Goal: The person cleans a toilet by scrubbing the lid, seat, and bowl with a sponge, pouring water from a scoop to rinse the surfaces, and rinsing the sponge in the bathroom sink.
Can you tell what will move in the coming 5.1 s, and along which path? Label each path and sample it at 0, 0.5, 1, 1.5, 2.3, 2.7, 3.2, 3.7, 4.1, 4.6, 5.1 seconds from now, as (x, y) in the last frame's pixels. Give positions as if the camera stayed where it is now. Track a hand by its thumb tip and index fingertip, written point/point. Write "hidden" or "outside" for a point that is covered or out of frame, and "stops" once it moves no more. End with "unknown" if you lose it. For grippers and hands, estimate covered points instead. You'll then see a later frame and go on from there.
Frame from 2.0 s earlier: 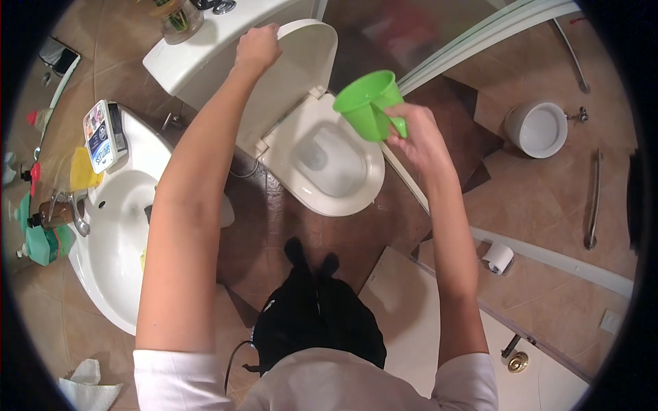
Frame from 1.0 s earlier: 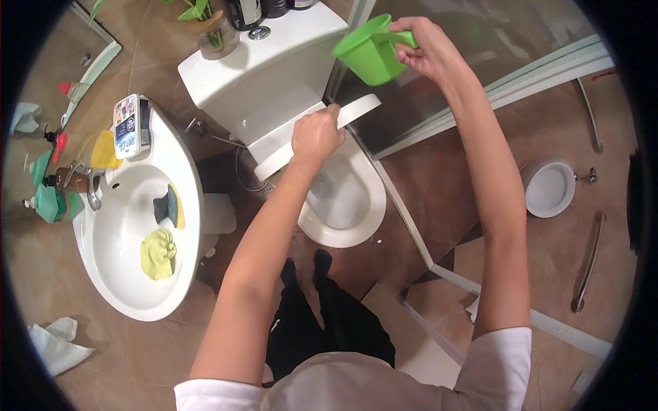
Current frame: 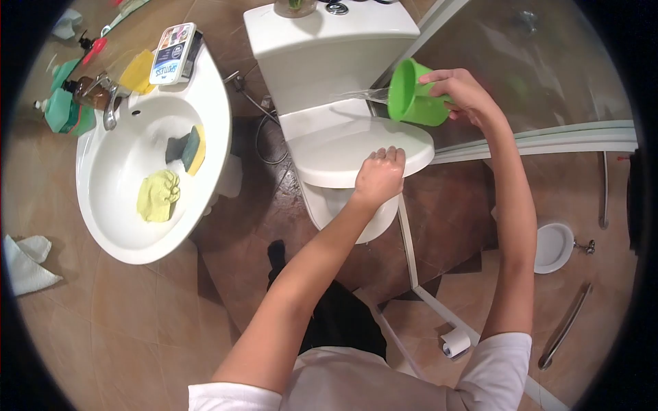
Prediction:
green plastic water scoop: (416, 94) (239, 59) (137, 147) (139, 146) (137, 146) (139, 146) (139, 151) (139, 154) (139, 153) (131, 151) (128, 152)
white toilet lid: (360, 150) (327, 167) (348, 154) (350, 164) (354, 168) (354, 166) (355, 178) (347, 182) stops
black scouring pad: (176, 149) (176, 149) (176, 149) (176, 149) (176, 149) (176, 149) (176, 149) (176, 149) (176, 149) (170, 147) (185, 139)
left hand: (393, 174)/(396, 153) (339, 190)/(339, 170) (323, 177)/(322, 155) (314, 200)/(307, 171) (123, 168)/(140, 173) (123, 173)/(135, 178) (130, 187)/(142, 192) (136, 187)/(147, 191) (140, 185)/(147, 191) (133, 184)/(141, 192) (129, 185)/(138, 192)
right hand: (436, 93)/(425, 82) (282, 212)/(264, 159) (125, 185)/(130, 186) (371, 188)/(397, 189) (372, 199)/(381, 198) (372, 199)/(380, 202) (370, 224)/(374, 228) (360, 242)/(356, 241) (353, 245)/(353, 242) (178, 156)/(177, 144) (179, 151)/(182, 144)

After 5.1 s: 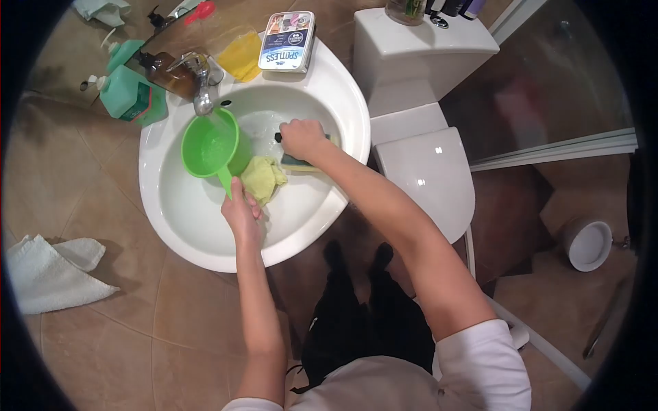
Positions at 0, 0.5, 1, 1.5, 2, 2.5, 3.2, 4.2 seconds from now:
black scouring pad: (282, 137) (431, 135) (415, 137) (443, 140) (383, 129) (393, 129) (462, 176) (400, 220)
yellow and green sponge: (305, 160) (300, 145) stops
right hand: (290, 146)/(291, 139) (440, 141)/(441, 133) (409, 151)/(410, 138) (429, 149)/(432, 135) (384, 132)/(388, 120) (397, 128)/(397, 129) (447, 182)/(461, 173) (404, 222)/(403, 208)

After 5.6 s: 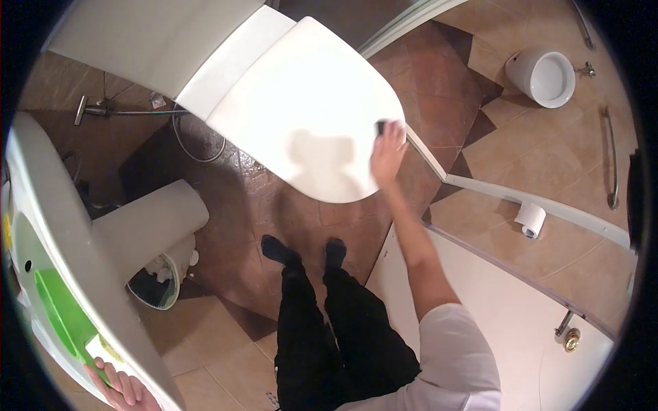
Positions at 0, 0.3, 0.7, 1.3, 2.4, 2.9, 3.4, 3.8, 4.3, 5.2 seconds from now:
green plastic water scoop: (64, 311) (63, 312) (61, 313) (61, 316) (109, 388) (268, 133) (258, 82) (274, 71) (263, 71) (270, 52)
black scouring pad: (387, 129) (329, 82) (366, 186) (348, 172) (361, 141) (289, 95) (273, 61) (277, 45) (327, 42) (355, 69)
right hand: (371, 139)/(382, 122) (334, 92)/(338, 72) (355, 193)/(368, 174) (345, 186)/(350, 161) (353, 157)/(351, 131) (277, 118)/(266, 98) (271, 75)/(265, 57) (251, 63)/(256, 57) (309, 57)/(308, 39) (344, 79)/(343, 59)

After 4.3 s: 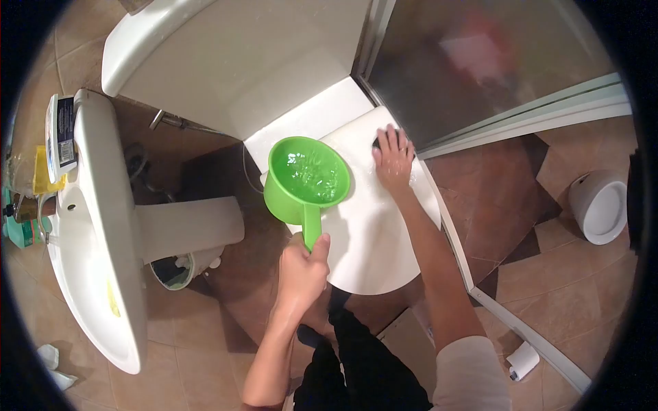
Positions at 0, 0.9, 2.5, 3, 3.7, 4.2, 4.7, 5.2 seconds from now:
green plastic water scoop: (305, 180) (310, 174) (399, 156) (396, 168) (355, 216) (334, 218) (274, 204) (233, 197)
black scouring pad: (392, 143) (408, 180) hidden (406, 185) (409, 160) (417, 193) (340, 130) (344, 132)
left hand: (324, 234)/(322, 248) (323, 233)/(321, 248) (415, 220)/(404, 225) (394, 234)/(385, 238) (362, 287)/(355, 292) (348, 289)/(339, 286) (306, 264)/(297, 256) (265, 247)/(257, 236)
right hand: (371, 154)/(376, 134) (394, 187)/(400, 167) (410, 141)/(398, 124) (383, 193)/(385, 172) (381, 168)/(391, 149) (399, 201)/(407, 180) (316, 140)/(321, 132) (324, 137)/(332, 119)

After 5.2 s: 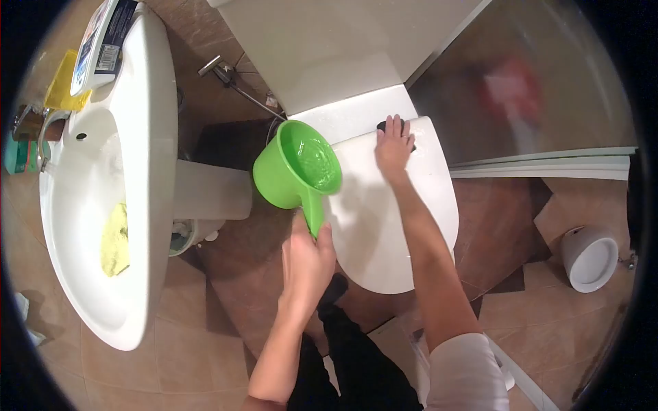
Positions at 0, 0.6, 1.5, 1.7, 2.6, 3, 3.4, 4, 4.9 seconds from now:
green plastic water scoop: (297, 165) (273, 143) (282, 195) (298, 172) (303, 178) (283, 212) (300, 236) (364, 315) (44, 250)
white toilet lid: (383, 202) (383, 202) (383, 202) (383, 202) (383, 202) (383, 202) (389, 207) (442, 238) (393, 89)
black scouring pad: (395, 134) (351, 133) (345, 179) (362, 205) (367, 194) (429, 283) (426, 294) (492, 316) (452, 59)
left hand: (324, 225)/(311, 213) (302, 181)/(293, 182) (315, 258)/(300, 236) (344, 231)/(324, 217) (319, 253)/(314, 230) (298, 291)/(291, 269) (312, 320)/(305, 301) outside/(335, 405) (48, 293)/(56, 297)
right hand: (375, 133)/(386, 119) (337, 138)/(342, 125) (324, 195)/(331, 173) (341, 215)/(354, 195) (358, 207)/(362, 191) (419, 278)/(433, 271) (427, 285)/(438, 279) (505, 313)/(512, 286) (451, 25)/(457, 38)

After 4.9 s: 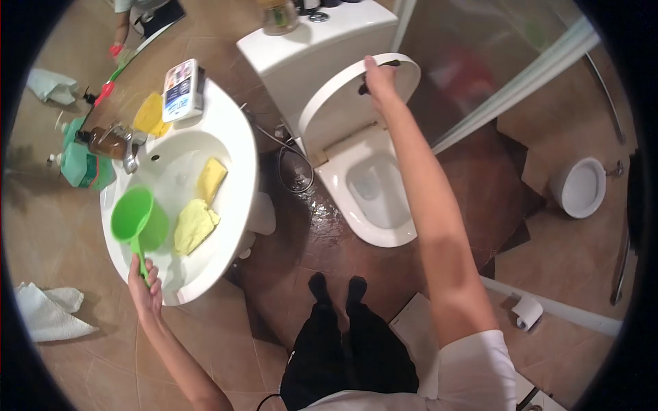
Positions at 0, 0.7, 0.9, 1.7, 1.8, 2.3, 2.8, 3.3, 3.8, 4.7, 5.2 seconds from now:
green plastic water scoop: (139, 219) (158, 192) (161, 192) (162, 189) (163, 188) (163, 188) (166, 186) (166, 183) (158, 185) (163, 194) (164, 199)
white toilet lid: (355, 103) (350, 105) (349, 103) (341, 93) stops
black scouring pad: (376, 77) (373, 77) (372, 75) (347, 59) (342, 61) (398, 236) (427, 255) (421, 245) (421, 243) (424, 244) (448, 237)
left hand: (133, 254)/(142, 257) (152, 233)/(163, 241) (153, 233)/(165, 242) (154, 231)/(165, 239) (154, 231)/(164, 239) (152, 230)/(163, 239) (161, 228)/(165, 237) (166, 230)/(167, 237) (165, 231)/(166, 234) (158, 235)/(168, 237) (152, 244)/(161, 244)
right hand: (370, 60)/(378, 64) (364, 52)/(366, 60) (362, 53)/(367, 61) (345, 40)/(345, 46) (345, 43)/(345, 47) (409, 229)/(401, 226) (438, 258)/(429, 249) (432, 246)/(424, 238) (430, 243)/(423, 235) (434, 243)/(429, 236) (456, 236)/(449, 232)

